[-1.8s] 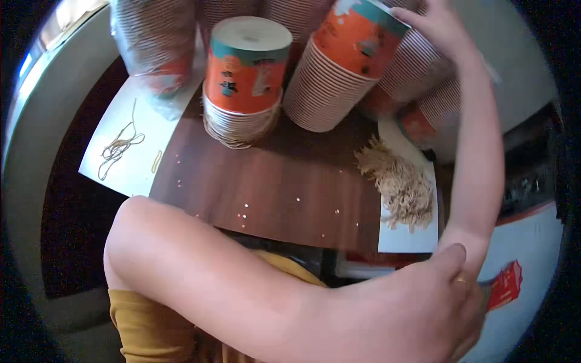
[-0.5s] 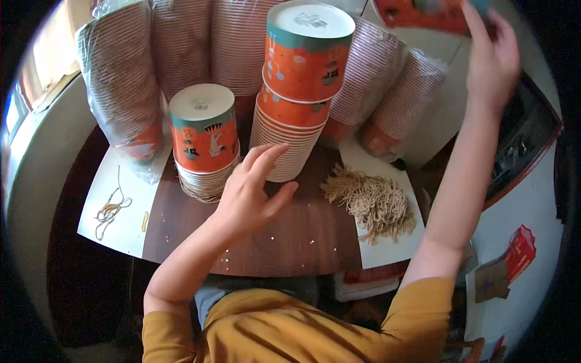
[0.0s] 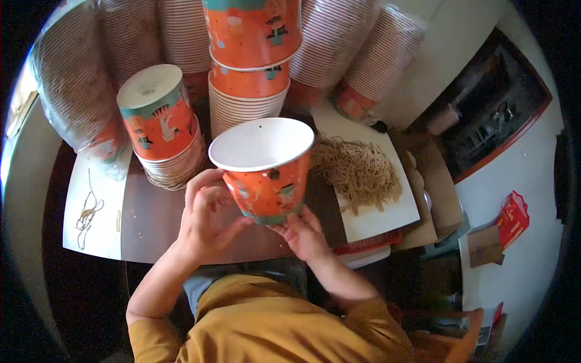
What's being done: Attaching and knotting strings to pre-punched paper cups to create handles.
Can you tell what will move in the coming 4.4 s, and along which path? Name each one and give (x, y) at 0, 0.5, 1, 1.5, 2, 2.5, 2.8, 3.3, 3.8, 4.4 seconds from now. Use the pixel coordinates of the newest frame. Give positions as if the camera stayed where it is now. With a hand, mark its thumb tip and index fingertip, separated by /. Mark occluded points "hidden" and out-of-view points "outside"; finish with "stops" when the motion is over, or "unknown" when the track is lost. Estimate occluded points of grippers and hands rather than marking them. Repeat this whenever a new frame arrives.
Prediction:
orange and teal paper cup: (265, 171) (233, 189) (232, 201) (232, 201) (232, 201) (232, 201) (232, 201) (224, 198) (229, 196) (229, 194)
beige twine string: hidden hidden hidden (329, 100) (254, 177) (232, 179) (231, 176) (235, 222) (237, 228) (229, 226)
left hand: (244, 218)/(227, 188) (195, 227)/(195, 217) (177, 223)/(179, 204) (270, 153)/(261, 97) (235, 181)/(236, 177) (225, 185)/(229, 185) (222, 187)/(220, 182) (214, 246)/(207, 240) (236, 242)/(219, 238) (228, 236)/(213, 232)
right hand: (293, 214)/(284, 197) (332, 184)/(334, 185) (355, 137)/(355, 137) (333, 72)/(326, 76) (289, 126)/(291, 100) (239, 181)/(236, 174) (238, 177)/(237, 168) (239, 221)/(242, 220) (241, 230)/(243, 227) (234, 228)/(234, 226)

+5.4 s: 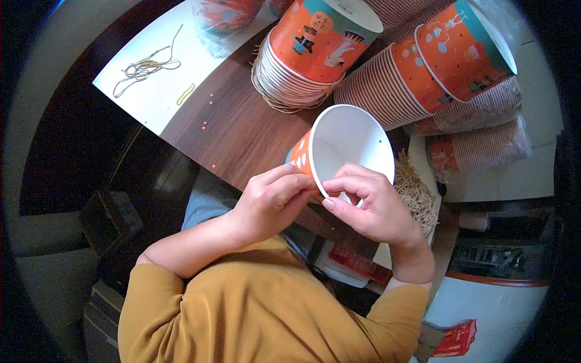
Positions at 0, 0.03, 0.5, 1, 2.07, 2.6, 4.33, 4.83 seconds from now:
orange and teal paper cup: (341, 154) (340, 153) (343, 154) (347, 156) (346, 151) (346, 150) (354, 136) (369, 142)
beige twine string: (338, 193) (338, 193) (329, 190) (336, 190) (330, 184) (337, 187) (327, 174) (346, 173)
left hand: (310, 193)/(311, 184) (309, 193)/(311, 185) (306, 197)/(301, 186) (313, 192)/(316, 181) (299, 193)/(295, 188) (310, 190)/(305, 167) (304, 189)/(301, 193) (332, 172)/(339, 169)
right hand: (329, 202)/(322, 191) (329, 203)/(321, 191) (327, 206)/(324, 188) (331, 205)/(324, 186) (335, 201)/(328, 175) (336, 199)/(331, 179) (333, 176)/(357, 175) (348, 183)/(355, 172)

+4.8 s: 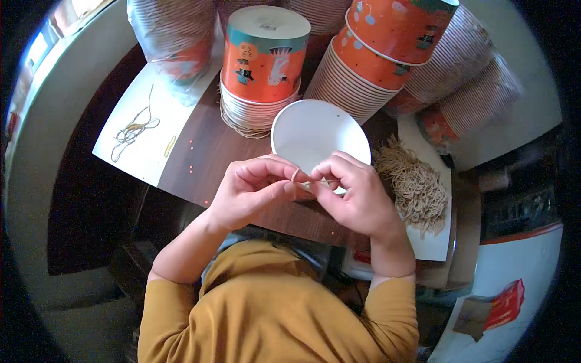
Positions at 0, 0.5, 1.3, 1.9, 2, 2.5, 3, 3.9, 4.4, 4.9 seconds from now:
orange and teal paper cup: (320, 145) (316, 154) (316, 154) (316, 144) (318, 144) (322, 148) (324, 150) (281, 146) (265, 140) (241, 147)
beige twine string: (309, 181) (314, 187) (306, 186) (301, 209) (296, 213) (292, 209) (287, 208) (280, 208) (264, 187) (242, 201)
left hand: (290, 184)/(299, 179) (280, 228)/(289, 218) (277, 219)/(279, 218) (296, 188)/(302, 190) (296, 187)/(302, 188) (288, 184)/(291, 189) (287, 186)/(290, 191) (272, 193)/(269, 187) (258, 183)/(258, 175) (239, 171)/(233, 164)
right hand: (315, 189)/(319, 177) (336, 186)/(331, 177) (331, 179)/(328, 169) (311, 222)/(314, 216) (293, 232)/(294, 227) (274, 243)/(270, 238) (288, 222)/(297, 205) (288, 206)/(286, 194) (280, 173)/(276, 165) (249, 164)/(245, 159)

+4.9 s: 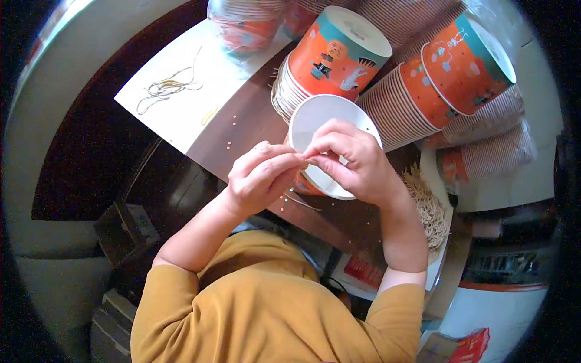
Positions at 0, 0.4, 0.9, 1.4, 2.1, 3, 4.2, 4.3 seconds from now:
beige twine string: (298, 195) (298, 193) (299, 188) (289, 189) (289, 187) (288, 187) (292, 197) (293, 197)
left hand: (299, 164)/(301, 156) (297, 166)/(299, 156) (295, 176)/(296, 167) (284, 184)/(286, 182) (276, 181)/(279, 175) (278, 186)/(277, 179) (282, 193)/(281, 191) (282, 194)/(282, 192)
right hand: (315, 160)/(314, 154) (314, 165)/(317, 160) (307, 184)/(309, 169) (297, 193)/(299, 176) (303, 182)/(301, 178) (299, 188)/(297, 171) (303, 198)/(310, 193) (306, 198)/(313, 194)

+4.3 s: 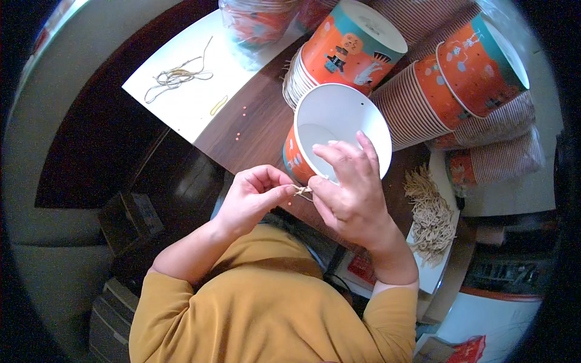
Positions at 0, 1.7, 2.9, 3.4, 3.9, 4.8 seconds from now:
orange and teal paper cup: (337, 136) (338, 133) (336, 132) (335, 131) (336, 131) (327, 144)
beige twine string: (302, 191) (310, 193) (313, 195) (307, 195) (302, 199) (303, 205)
left hand: (291, 188)/(290, 185) (296, 185)/(301, 193) (304, 193)/(307, 194) (293, 201)/(296, 203) (292, 204)/(288, 203) (293, 206)/(297, 151)
right hand: (315, 193)/(322, 189) (327, 193)/(329, 187) (327, 192)/(333, 192) (328, 197)/(324, 183) (313, 208)/(317, 201) (302, 201)/(307, 195)

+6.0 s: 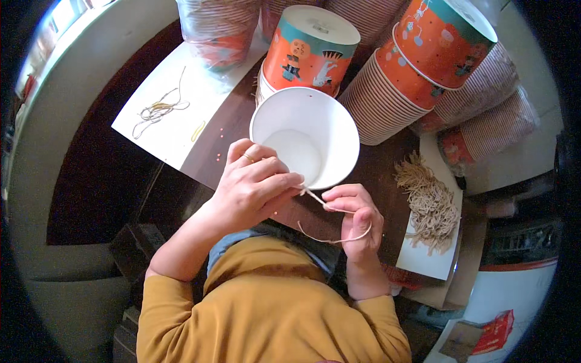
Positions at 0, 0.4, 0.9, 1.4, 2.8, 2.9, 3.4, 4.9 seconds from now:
orange and teal paper cup: (303, 139) (298, 140) (297, 166) (315, 175) (320, 175) (322, 175) (352, 184) (350, 183)
beige twine string: (350, 214) (348, 221) (393, 195) (366, 219) (365, 220) (370, 218) (384, 145) (387, 158)
left hand: (291, 191)/(301, 178) (287, 196)/(303, 186) (299, 227)/(311, 215) (318, 248)/(331, 224) (284, 129)/(290, 126) (285, 130)/(291, 128) (303, 165)/(312, 151) (299, 163)/(304, 154)
right hand: (366, 212)/(330, 207) (363, 223)/(343, 230) (480, 140)/(464, 136) (368, 121)/(363, 132) (312, 135)/(315, 136) (312, 135)/(316, 135) (330, 150)/(330, 152) (314, 160)/(312, 165)

